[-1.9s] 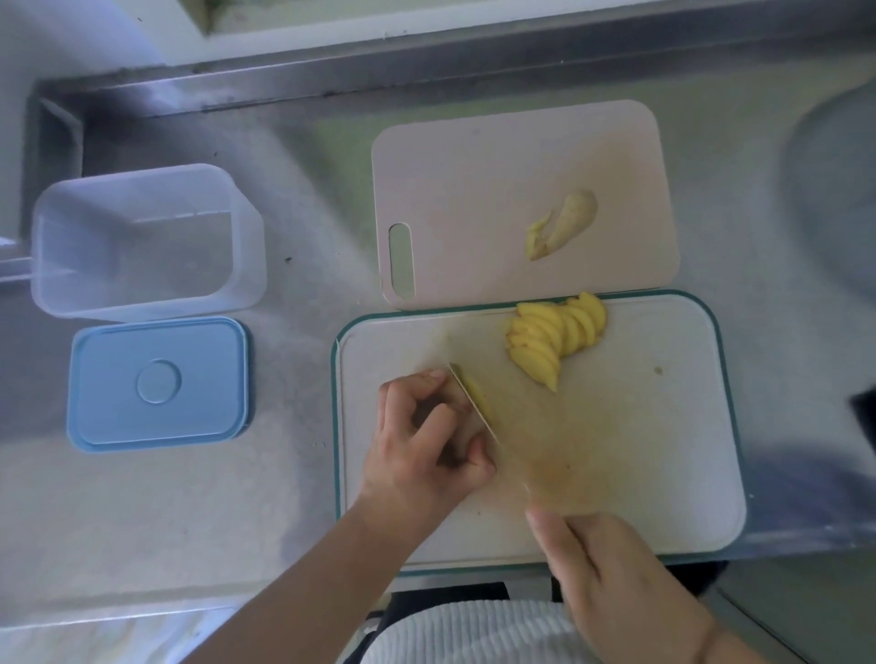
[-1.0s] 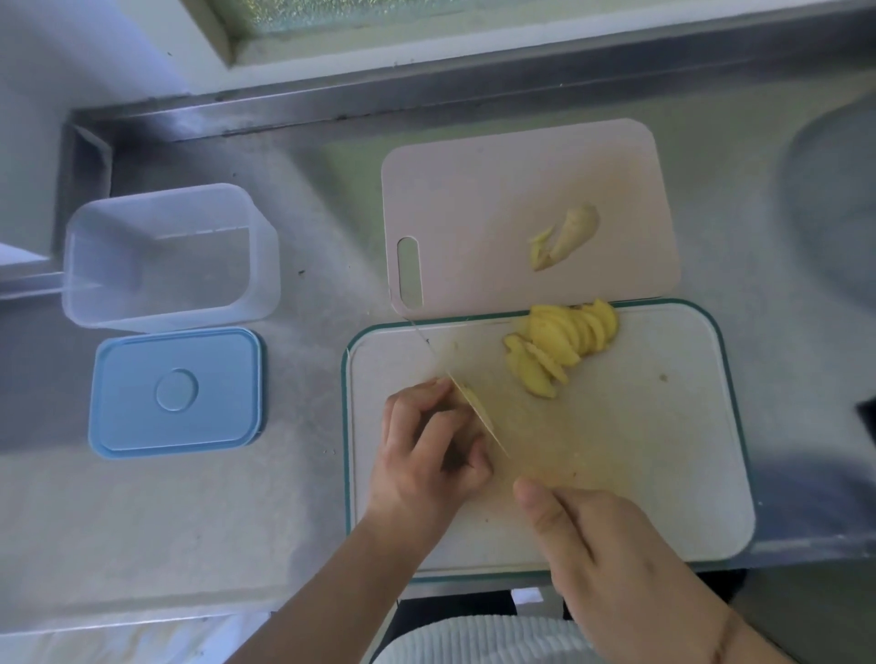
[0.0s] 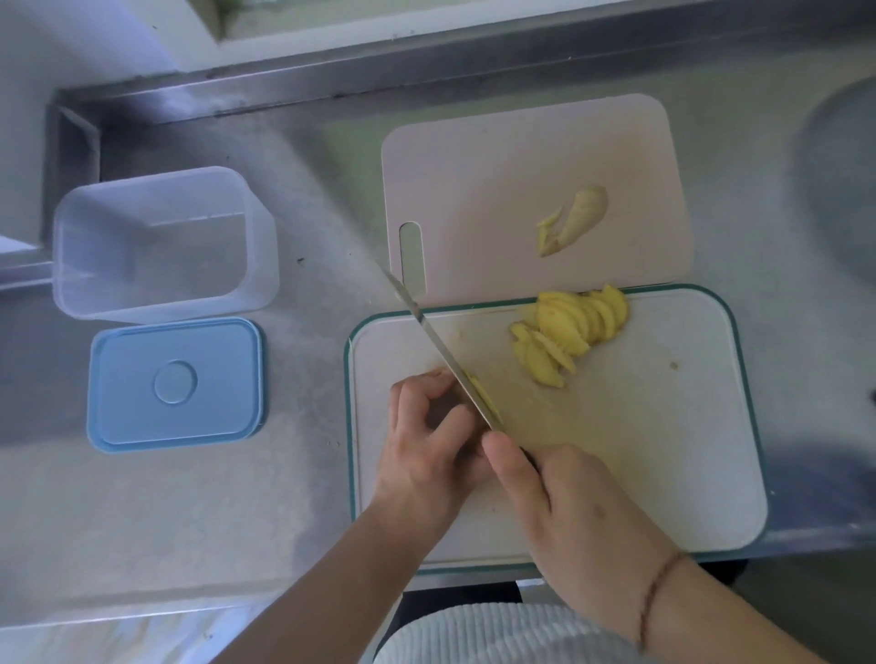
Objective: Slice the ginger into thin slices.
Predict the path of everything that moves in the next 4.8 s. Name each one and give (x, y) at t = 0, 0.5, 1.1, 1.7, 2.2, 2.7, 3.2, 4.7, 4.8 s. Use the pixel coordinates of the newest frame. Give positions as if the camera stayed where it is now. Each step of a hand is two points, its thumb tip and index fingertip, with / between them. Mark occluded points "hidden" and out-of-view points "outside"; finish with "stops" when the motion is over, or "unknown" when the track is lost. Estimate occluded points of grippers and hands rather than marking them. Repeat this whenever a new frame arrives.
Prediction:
kitchen knife: (453, 367) (462, 375) (463, 370) (464, 354) (475, 379) (464, 383) (454, 370) (494, 419) (471, 362)
left hand: (497, 415)/(480, 415) (488, 414)/(470, 419) (496, 418)/(471, 422) (489, 421)/(463, 416) (480, 418)/(470, 410) (477, 416)/(476, 419) (488, 410)/(475, 413) (477, 415)/(467, 422) (485, 411)/(466, 419)
right hand: (492, 439)/(535, 517) (512, 460)/(553, 543) (495, 423)/(534, 503) (476, 390)/(500, 473) (532, 458)/(575, 537) (518, 474)/(567, 547) (492, 456)/(536, 526) (538, 504)/(568, 581) (501, 422)/(539, 519)

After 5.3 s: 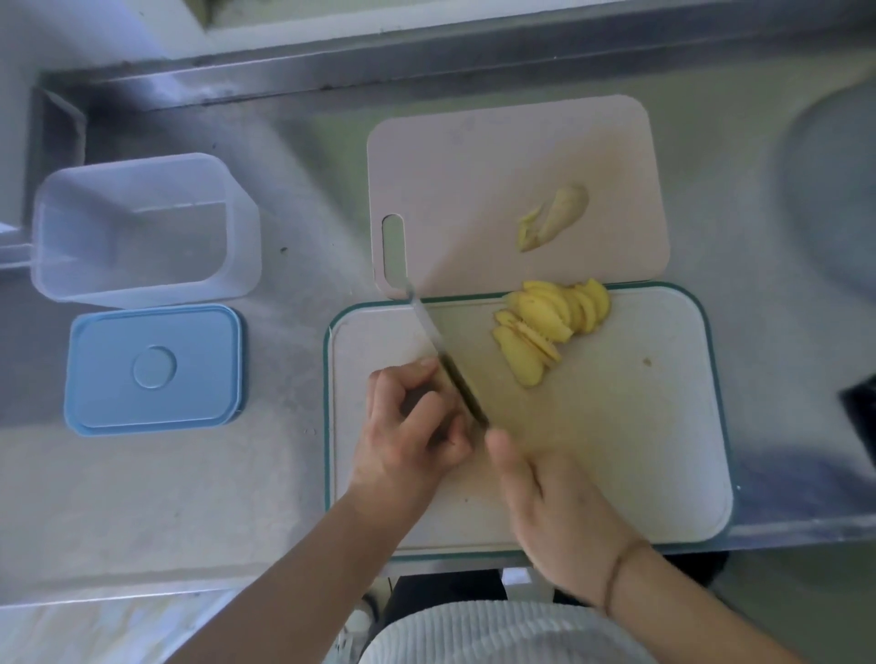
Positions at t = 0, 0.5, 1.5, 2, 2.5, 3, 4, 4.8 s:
kitchen knife: (450, 368) (454, 372) (455, 402) (446, 388) (441, 375) (462, 398) (450, 365) (455, 405)
right hand: (478, 429)/(523, 509) (484, 445)/(530, 520) (522, 497)/(532, 567) (507, 485)/(564, 549) (485, 464)/(535, 544) (507, 489)/(535, 560) (493, 440)/(540, 509) (533, 526)/(509, 555)

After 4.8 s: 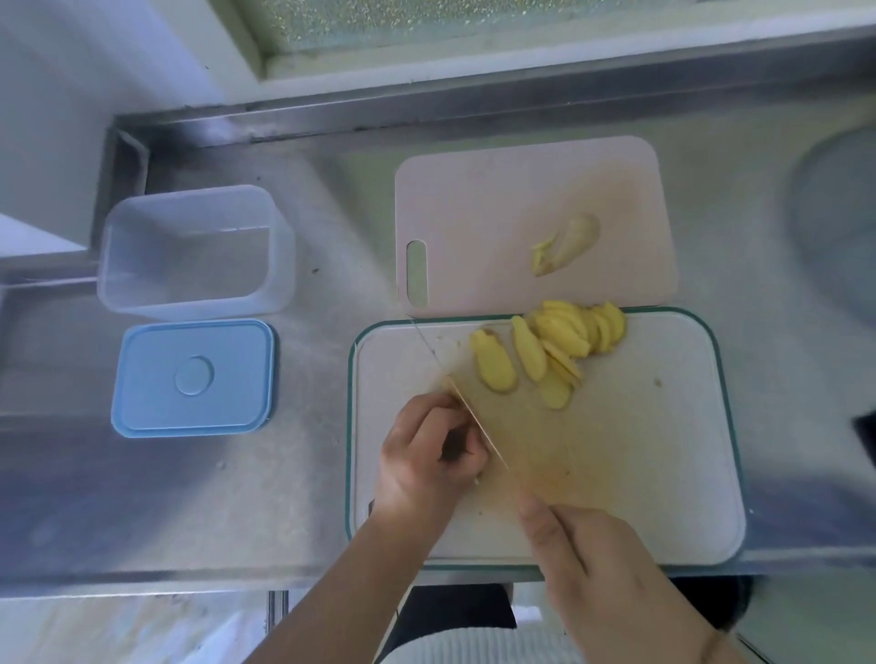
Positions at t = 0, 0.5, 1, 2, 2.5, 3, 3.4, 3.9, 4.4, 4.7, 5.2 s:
kitchen knife: (472, 413) (465, 406) (463, 397) (480, 417) (484, 421) (480, 411) (481, 408) (480, 366) (468, 397) (462, 411) (465, 400)
left hand: (462, 418)/(460, 426) (457, 415)/(456, 418) (458, 416)/(458, 411) (461, 417)/(456, 405) (465, 416)/(458, 401) (465, 416)/(461, 399) (465, 415)/(462, 397) (468, 415)/(458, 400) (459, 416)/(463, 409) (453, 416)/(452, 442) (453, 418)/(457, 437)
right hand: (543, 523)/(520, 561) (524, 507)/(552, 566) (523, 502)/(546, 561) (538, 525)/(536, 576) (536, 518)/(540, 589) (510, 486)/(554, 562) (503, 485)/(545, 557) (522, 419)/(556, 498) (512, 473)/(553, 556) (505, 493)/(543, 561) (519, 477)/(555, 554)

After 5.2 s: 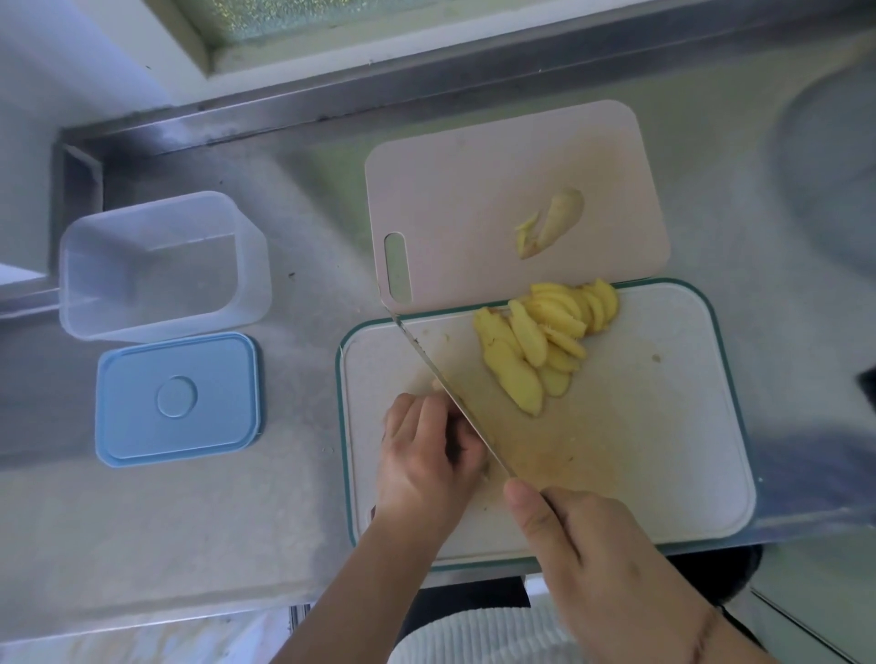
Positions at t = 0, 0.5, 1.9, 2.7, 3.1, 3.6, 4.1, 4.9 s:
kitchen knife: (456, 400) (451, 392) (455, 371) (461, 404) (457, 404) (457, 404) (449, 389) (448, 365)
right hand: (518, 478)/(564, 551) (513, 476)/(562, 549) (477, 432)/(515, 512) (520, 492)/(572, 563) (518, 501)/(564, 565) (516, 490)/(563, 563) (501, 472)/(548, 540) (463, 421)/(506, 497)

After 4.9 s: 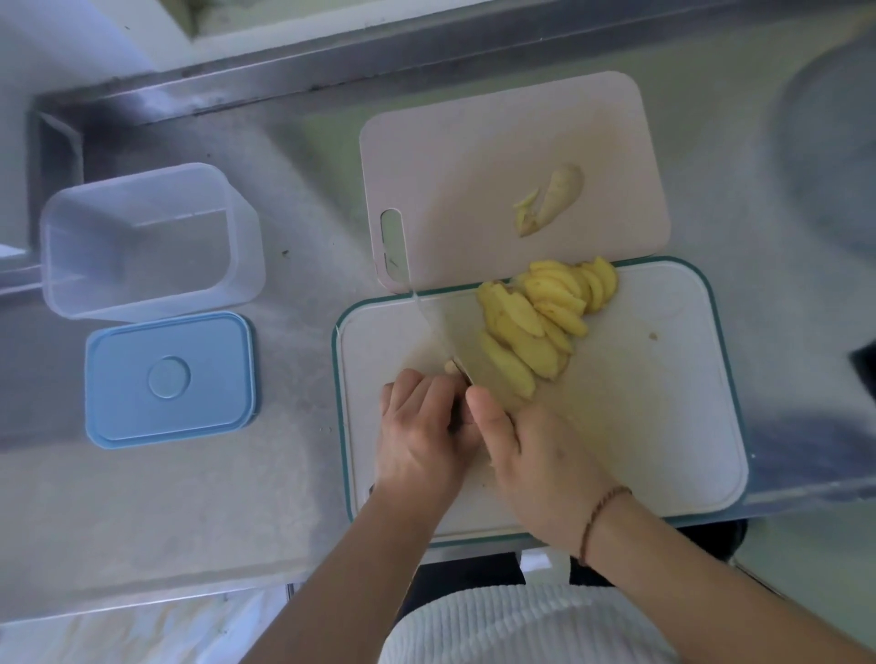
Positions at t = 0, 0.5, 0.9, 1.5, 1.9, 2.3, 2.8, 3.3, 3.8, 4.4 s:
kitchen knife: (449, 342) (452, 348) (494, 410) (470, 376) (473, 399) (475, 400) (465, 377) (459, 369) (463, 381) (466, 375)
right hand: (465, 397)/(506, 473) (478, 413)/(527, 481) (533, 494)/(567, 565) (538, 462)/(578, 536) (557, 508)/(581, 557) (574, 514)/(575, 563) (522, 454)/(576, 536) (517, 448)/(564, 513) (517, 466)/(566, 533) (515, 457)/(566, 523)

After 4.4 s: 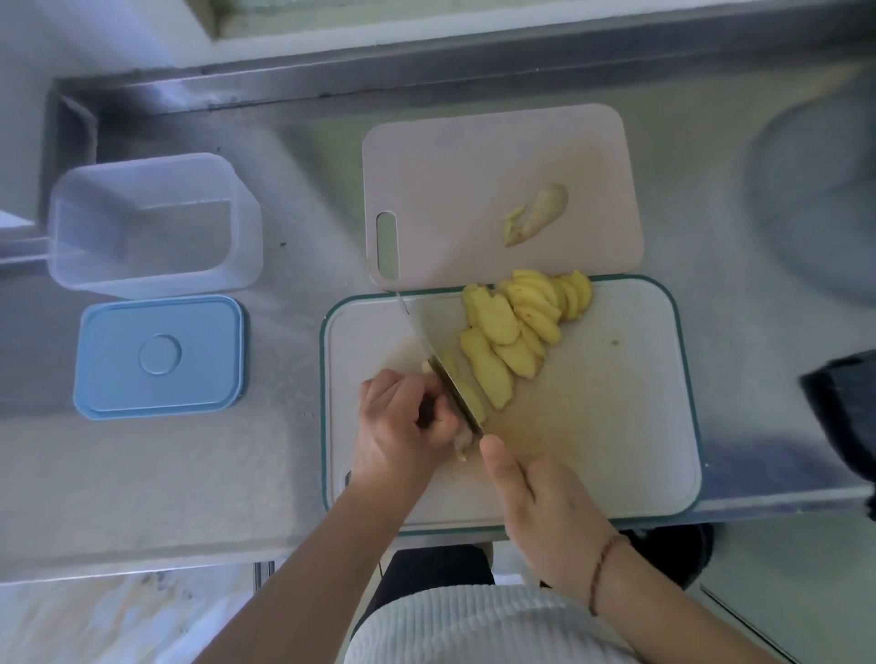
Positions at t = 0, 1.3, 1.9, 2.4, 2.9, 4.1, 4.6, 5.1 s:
kitchen knife: (443, 367) (465, 402) (461, 401) (460, 394) (441, 391) (479, 421) (480, 407) (464, 393)
left hand: (434, 395)/(433, 407) (445, 417)/(452, 410) (459, 416)/(446, 422) (453, 416)/(439, 425) (447, 414)/(440, 430) (444, 412)/(437, 424) (447, 411)/(439, 421) (439, 408)/(438, 424)
right hand: (483, 444)/(527, 510) (526, 476)/(552, 548) (511, 475)/(550, 557) (504, 472)/(525, 545) (492, 471)/(518, 540) (517, 489)/(559, 566) (512, 494)/(554, 555) (525, 476)/(548, 541)

